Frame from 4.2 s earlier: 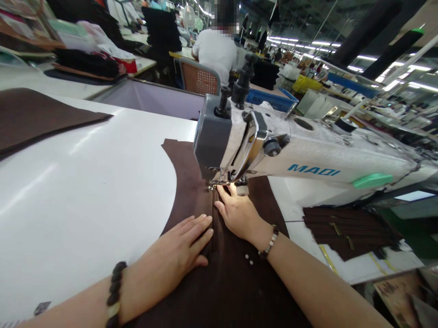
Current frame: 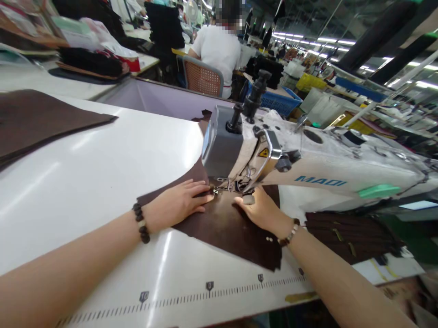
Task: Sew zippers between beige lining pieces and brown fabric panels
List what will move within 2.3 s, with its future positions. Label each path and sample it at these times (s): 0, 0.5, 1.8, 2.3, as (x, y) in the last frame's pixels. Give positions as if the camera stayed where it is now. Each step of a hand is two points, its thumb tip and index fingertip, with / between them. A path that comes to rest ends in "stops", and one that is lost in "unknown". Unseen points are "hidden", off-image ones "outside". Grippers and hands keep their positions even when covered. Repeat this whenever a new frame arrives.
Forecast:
brown fabric panel with sewn zipper: (222, 199) (233, 211) (230, 233) (227, 230)
left hand: (204, 204)/(209, 196) (214, 224)/(212, 210) (214, 226)/(213, 199) (215, 219)/(212, 195)
right hand: (235, 207)/(237, 195) (249, 224)/(245, 203) (221, 212)/(219, 195) (221, 207)/(218, 192)

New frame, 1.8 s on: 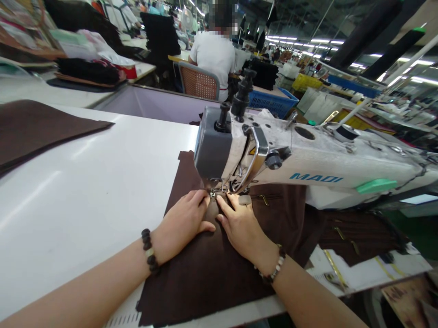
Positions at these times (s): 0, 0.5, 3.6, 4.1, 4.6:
beige lining piece: hidden hidden outside (247, 254) (250, 244)
right hand: (219, 215)/(216, 198) (219, 210)/(216, 195) outside/(426, 291) (284, 291)/(274, 288) (274, 275)/(285, 298)

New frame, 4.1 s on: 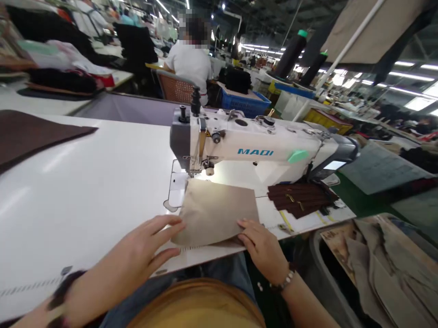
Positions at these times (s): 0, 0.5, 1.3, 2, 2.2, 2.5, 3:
beige lining piece: (216, 212) (219, 208) (223, 213) (235, 236) (225, 233) (215, 219) (212, 214)
left hand: (179, 249)/(185, 228) (187, 233)/(185, 238) (185, 224)/(190, 223) (206, 212)/(207, 199) (194, 208)/(195, 195) (189, 199)/(187, 185) (190, 255)/(202, 256)
right hand: (243, 235)/(238, 236) (237, 227)/(245, 241) (241, 235)/(240, 233) (212, 224)/(205, 206) (201, 220)/(196, 201) (192, 207)/(190, 187) (195, 202)/(191, 187)

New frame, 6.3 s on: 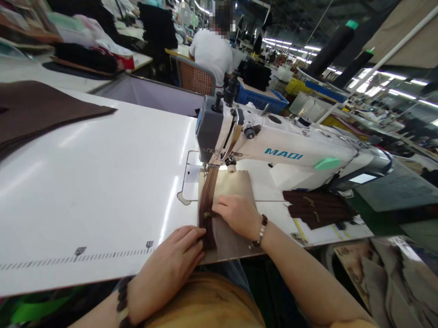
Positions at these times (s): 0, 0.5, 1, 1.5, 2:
beige lining piece: (227, 217) (228, 217) (233, 235) (234, 235) (236, 227)
brown zipper with brass pull: (207, 209) (210, 211) (209, 236) (208, 238) (212, 228)
left hand: (203, 249)/(203, 253) (201, 252)/(204, 255) (204, 282)/(207, 293) (199, 206)/(205, 205) (205, 202)/(209, 187)
right hand: (217, 210)/(213, 212) (211, 204)/(205, 191) (209, 214)/(202, 200) (207, 216)/(200, 199) (214, 206)/(206, 190)

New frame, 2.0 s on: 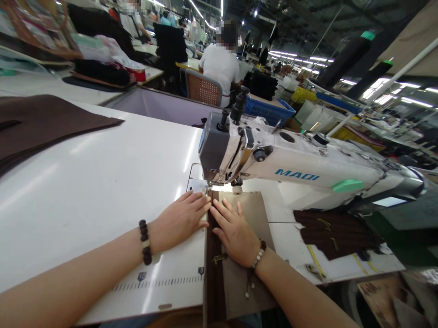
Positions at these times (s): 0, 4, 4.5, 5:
beige lining piece: (242, 255) hidden (243, 212) (239, 247)
brown zipper with brass pull: (214, 255) hidden (212, 221) (213, 247)
brown fabric panel with slit: (31, 125) hidden outside (75, 239)
left hand: (207, 222)/(212, 206) outside (145, 226)/(152, 198) (144, 320)/(173, 259)

